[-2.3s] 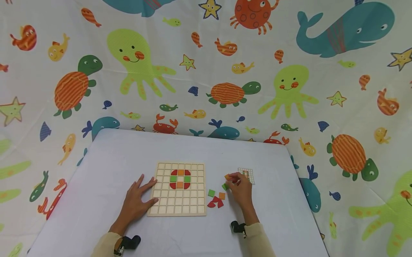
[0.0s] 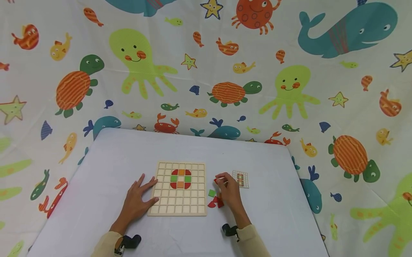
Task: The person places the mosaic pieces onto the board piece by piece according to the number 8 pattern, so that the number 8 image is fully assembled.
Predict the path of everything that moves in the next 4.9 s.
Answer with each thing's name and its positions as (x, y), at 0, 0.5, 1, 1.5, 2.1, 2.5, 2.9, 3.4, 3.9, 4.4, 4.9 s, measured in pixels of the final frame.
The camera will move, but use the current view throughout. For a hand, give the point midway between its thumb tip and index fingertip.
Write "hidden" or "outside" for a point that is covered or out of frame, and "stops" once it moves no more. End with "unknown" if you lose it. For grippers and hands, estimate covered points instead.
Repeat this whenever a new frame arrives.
red quarter-circle tile: (216, 180) (198, 183) (179, 189) (172, 192) stops
right hand: (213, 180) (194, 182) (175, 189) (169, 190) (168, 193) (174, 191) (190, 187) (210, 180) (224, 177) stops

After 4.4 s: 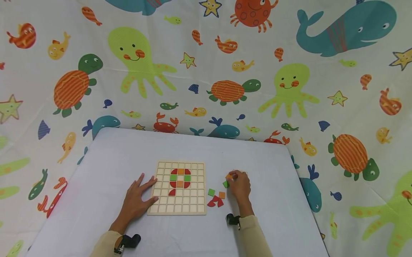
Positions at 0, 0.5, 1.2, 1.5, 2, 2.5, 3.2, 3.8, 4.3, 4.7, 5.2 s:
orange square tile: (229, 177) (225, 177) (205, 182) (195, 184) (183, 191) (179, 191) stops
right hand: (225, 177) (222, 177) (201, 181) (191, 185) (179, 190) (175, 191) (186, 190) (209, 195) (209, 204) stops

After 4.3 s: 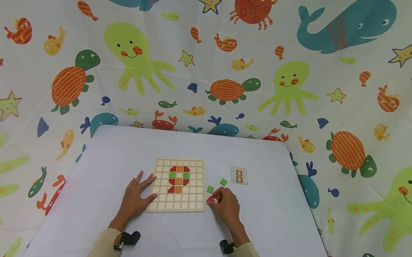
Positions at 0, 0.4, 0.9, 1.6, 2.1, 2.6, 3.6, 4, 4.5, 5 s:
red quarter-circle tile: (210, 200) (212, 198) (213, 198) (206, 191) (195, 189) (186, 189) stops
right hand: (208, 201) (208, 200) (208, 199) (201, 193) (189, 191) (182, 190) (181, 191) (193, 188) (214, 180) (222, 182)

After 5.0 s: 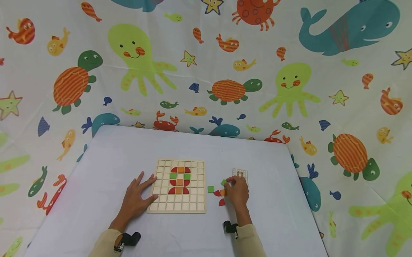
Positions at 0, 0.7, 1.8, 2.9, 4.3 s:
green square tile: (223, 183) (220, 183) (178, 198) (171, 198) (170, 197)
right hand: (223, 183) (216, 182) (174, 198) (168, 197) (207, 189)

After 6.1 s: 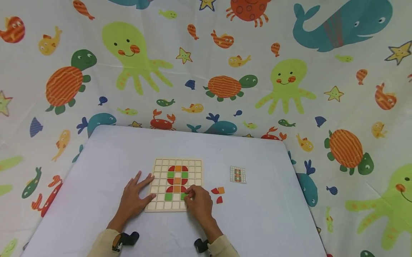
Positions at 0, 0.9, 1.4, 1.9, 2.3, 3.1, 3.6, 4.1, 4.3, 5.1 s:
red quarter-circle tile: (215, 191) (215, 191) (215, 191) (215, 190) (216, 191) (188, 196) (172, 204) (168, 204) stops
right hand: (180, 196) (194, 193) (210, 191) (211, 191) (211, 193) (185, 197) (168, 205) (164, 204) (163, 205) (197, 193)

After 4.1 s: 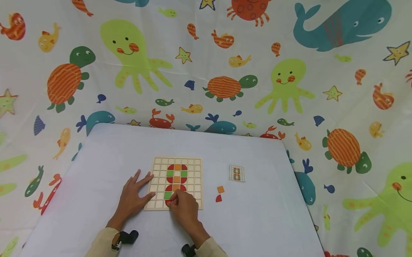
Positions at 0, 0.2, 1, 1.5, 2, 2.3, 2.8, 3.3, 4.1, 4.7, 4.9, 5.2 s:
orange square tile: (220, 189) (220, 189) (220, 189) (221, 188) (219, 189) (211, 189) (187, 197) (178, 202) stops
right hand: (164, 203) (163, 203) (196, 192) (216, 187) (215, 189) (206, 188) (183, 195) (173, 202) (172, 203) (206, 195) (213, 196) (214, 200)

